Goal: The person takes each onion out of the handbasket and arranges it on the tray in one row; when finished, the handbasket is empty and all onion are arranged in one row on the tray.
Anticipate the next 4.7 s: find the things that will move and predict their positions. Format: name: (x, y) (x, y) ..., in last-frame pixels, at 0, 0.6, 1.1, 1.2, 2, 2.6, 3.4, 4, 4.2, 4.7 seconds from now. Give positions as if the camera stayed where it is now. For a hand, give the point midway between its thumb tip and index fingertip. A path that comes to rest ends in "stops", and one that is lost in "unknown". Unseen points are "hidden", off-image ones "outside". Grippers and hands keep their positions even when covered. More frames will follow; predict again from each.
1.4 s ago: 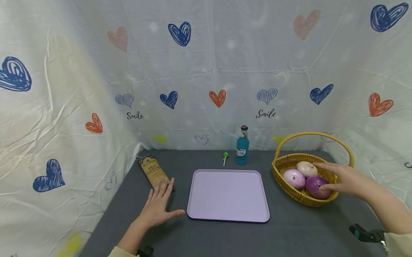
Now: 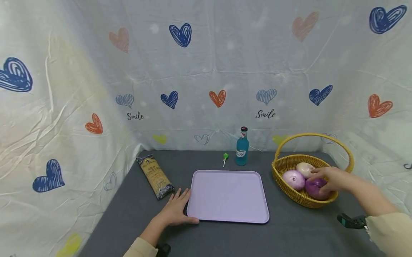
dark purple onion: (317, 188) (317, 188) (316, 188) (316, 188) (316, 180) (312, 176) (298, 172) (289, 171) (285, 171) (275, 171)
right hand: (312, 189) (313, 189) (312, 188) (312, 188) (310, 182) (307, 178) (293, 174) (284, 172) (280, 171) (269, 171)

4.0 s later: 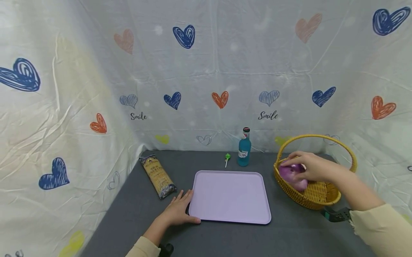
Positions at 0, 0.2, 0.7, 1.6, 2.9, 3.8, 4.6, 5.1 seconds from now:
dark purple onion: (291, 172) (287, 172) (277, 171) (262, 170) (240, 171) (223, 174) (209, 184) (207, 185)
right hand: (286, 173) (282, 172) (271, 172) (257, 172) (235, 174) (218, 176) (204, 186) (202, 185)

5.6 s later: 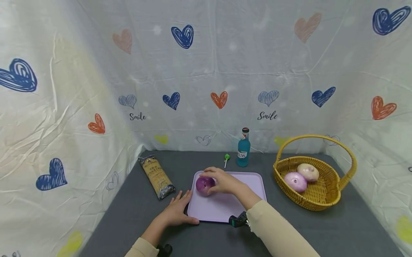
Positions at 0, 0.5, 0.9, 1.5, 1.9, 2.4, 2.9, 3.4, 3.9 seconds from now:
right hand: (202, 184) (211, 179) (221, 176) (239, 174) (248, 174) (261, 175) (275, 175) (287, 175) (294, 177)

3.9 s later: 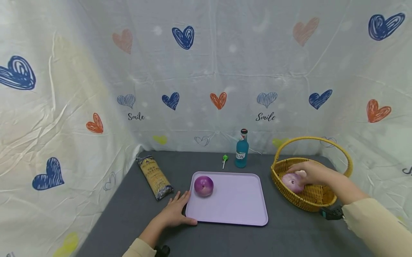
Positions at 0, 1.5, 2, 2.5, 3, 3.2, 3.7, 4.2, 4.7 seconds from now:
light purple onion: (293, 183) (294, 183) (294, 178) (293, 175) (286, 173) (283, 173) (277, 173) (271, 173) (265, 172)
right hand: (292, 178) (290, 184) (292, 177) (290, 175) (283, 173) (280, 174) (274, 174) (268, 174) (262, 174)

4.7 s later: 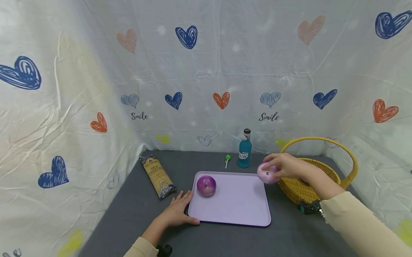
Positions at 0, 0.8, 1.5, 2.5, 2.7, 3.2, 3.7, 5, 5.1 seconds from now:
light purple onion: (268, 173) (259, 174) (250, 175) (235, 182) (233, 185) (229, 188) stops
right hand: (265, 174) (255, 175) (247, 177) (232, 182) (230, 185) (227, 187) (227, 186) (241, 178) (244, 178)

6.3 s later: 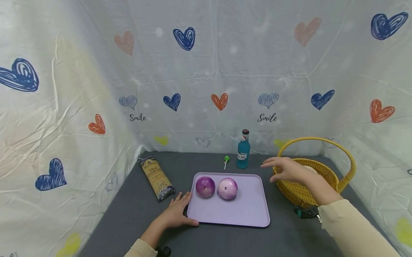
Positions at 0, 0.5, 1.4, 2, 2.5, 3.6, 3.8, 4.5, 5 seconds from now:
cream white onion: (310, 169) (310, 169) (310, 169) (310, 169) (307, 175) (305, 174) (305, 173) (302, 170) (299, 170)
right hand: (264, 175) (276, 173) (292, 172) (302, 172) (303, 173) (300, 175) (300, 174) (298, 172) (295, 174)

